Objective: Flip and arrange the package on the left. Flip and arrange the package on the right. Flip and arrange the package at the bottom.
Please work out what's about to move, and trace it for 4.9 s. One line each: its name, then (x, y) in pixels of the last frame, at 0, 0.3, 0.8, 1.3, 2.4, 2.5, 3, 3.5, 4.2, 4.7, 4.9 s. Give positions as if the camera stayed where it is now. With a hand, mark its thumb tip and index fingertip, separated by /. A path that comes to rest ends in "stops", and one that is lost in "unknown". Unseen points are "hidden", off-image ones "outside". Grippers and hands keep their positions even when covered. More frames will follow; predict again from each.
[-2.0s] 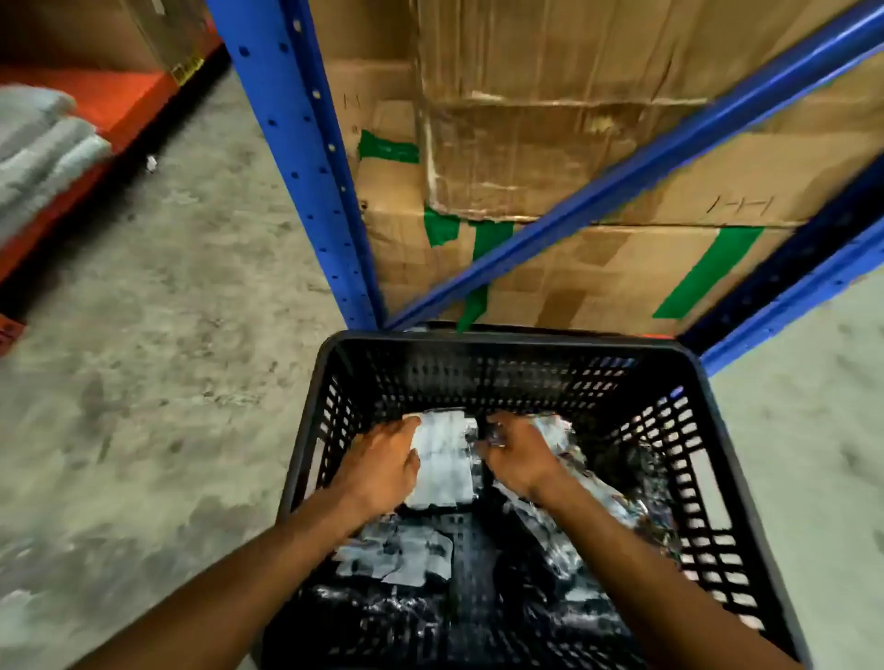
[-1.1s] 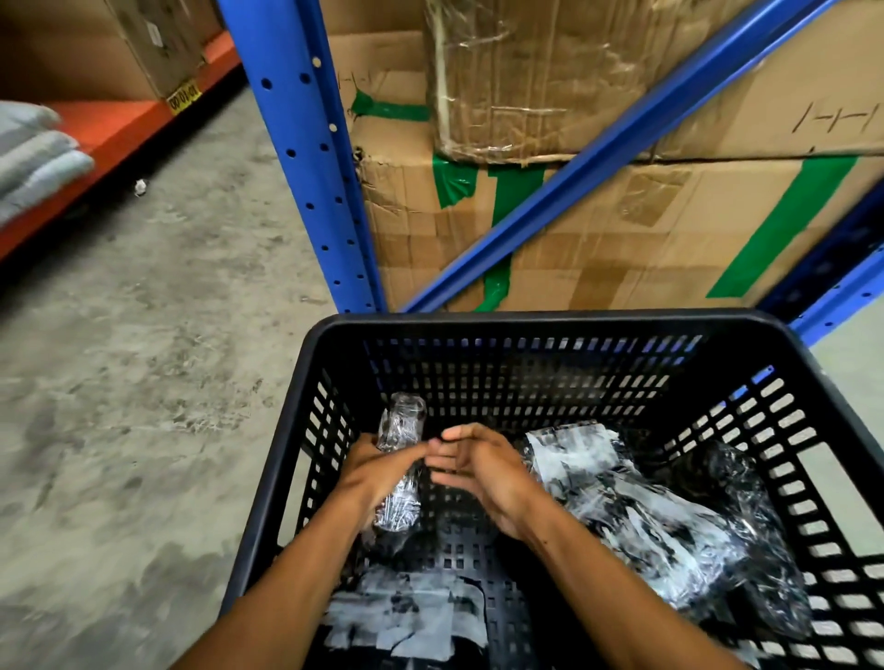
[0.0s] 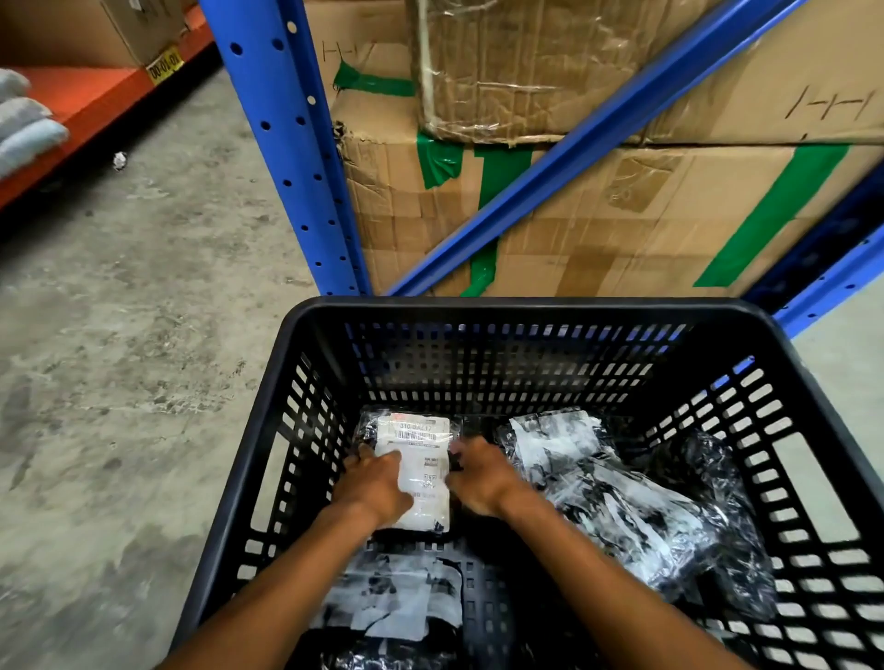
black plastic-wrapped package with white label: (635, 522) (604, 543) (550, 536) (489, 510) (421, 456) (418, 456) stops
large black plastic-wrapped package with white label: (389, 608) (389, 608) (389, 608) (389, 608) (389, 608) (389, 608) (389, 608) (374, 636) (481, 637) (444, 599) (454, 589)
left hand: (412, 496)/(398, 447) (508, 503)/(515, 498) (519, 439)/(521, 481) (459, 501)/(459, 469) (379, 473)/(391, 426) (370, 482)/(397, 450) (365, 500)/(376, 434) (359, 582)/(355, 588) (475, 586)/(470, 611) (504, 627)/(479, 586) (459, 618)/(457, 580)
right hand: (458, 477)/(442, 465) (573, 454)/(586, 437) (580, 422)/(560, 434) (531, 477)/(533, 497) (440, 453)/(482, 407) (436, 472)/(472, 416) (440, 493)/(468, 418) (402, 596)/(421, 617) (528, 558)/(532, 538) (484, 513)/(502, 510) (520, 497)/(521, 500)

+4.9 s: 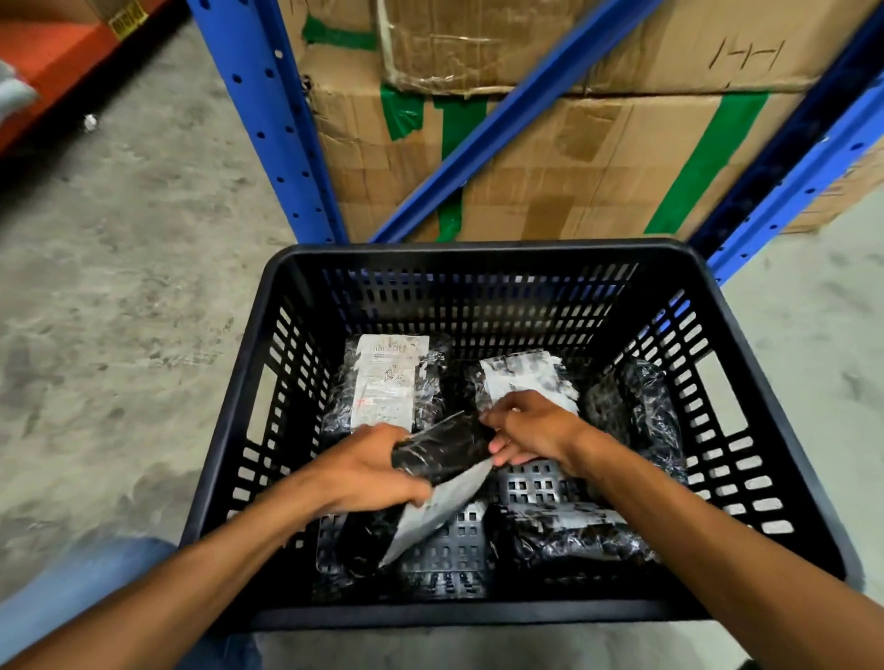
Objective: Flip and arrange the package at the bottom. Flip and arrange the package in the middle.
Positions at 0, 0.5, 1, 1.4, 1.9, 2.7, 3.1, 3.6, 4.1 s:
large black plastic-wrapped package with white label: (421, 483) (442, 396) (454, 399) (398, 373) stops
black plastic-wrapped package with QR code label: (525, 383) (525, 383) (525, 383) (525, 383) (525, 383) (515, 411) (532, 377) (540, 386) (534, 384)
left hand: (424, 503)/(424, 477) (374, 388)/(390, 369) (406, 343)/(373, 332) (375, 381)/(361, 351) (364, 376)/(335, 339) (524, 372)/(517, 378) (524, 310)/(520, 337) (526, 378)/(521, 367) (517, 364)/(502, 367)
right hand: (480, 414)/(482, 419) (493, 357)/(506, 349) (465, 384)/(475, 375) (405, 354)/(427, 358) (409, 363)/(454, 362) (524, 385)/(521, 398) (505, 351)/(519, 355) (579, 365)/(564, 384) (549, 371)/(581, 371)

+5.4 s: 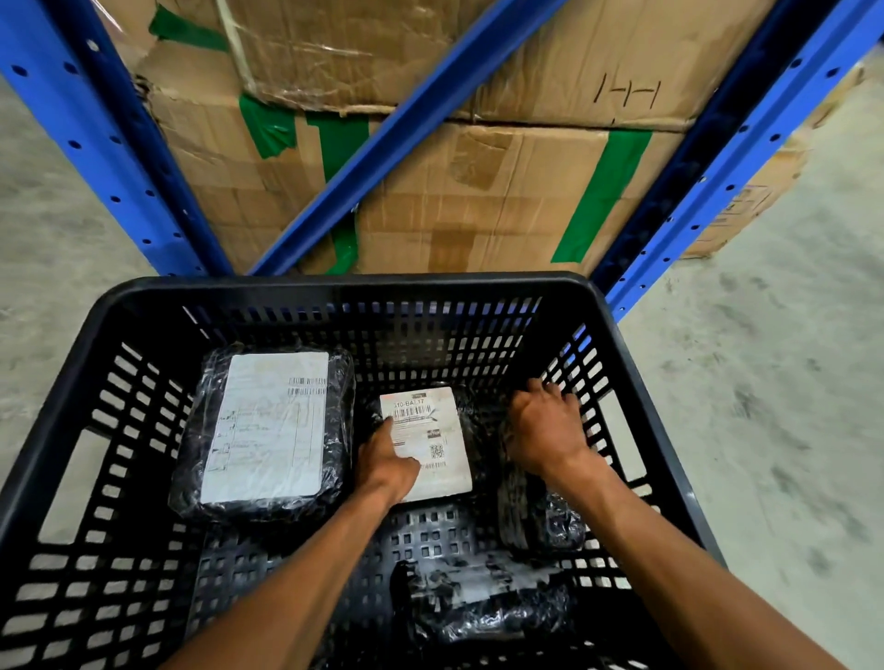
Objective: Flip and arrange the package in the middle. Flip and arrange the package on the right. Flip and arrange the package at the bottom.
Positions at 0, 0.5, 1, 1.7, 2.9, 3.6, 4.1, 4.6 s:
black plastic-wrapped package with QR code label: (541, 486) (527, 459) (450, 423) (457, 423) (436, 430) (436, 436) (436, 436) hidden
black plastic-wrapped package with wide white label: (483, 600) (483, 600) (483, 600) (483, 600) (483, 600) (462, 577) (437, 492) (439, 410)
left hand: (409, 469)/(388, 418) (537, 487)/(527, 420) (411, 444)/(431, 411) (426, 422)/(420, 390) (414, 445)/(365, 395) (462, 629)/(468, 543) (415, 457)/(415, 414) (415, 379)/(363, 340)
right hand: (520, 432)/(517, 403) (511, 385)/(518, 354) (492, 367)/(503, 378) (499, 369)/(491, 388) (466, 455)/(481, 436) (509, 630)/(478, 584) (481, 412)/(482, 397) (461, 379)/(471, 383)

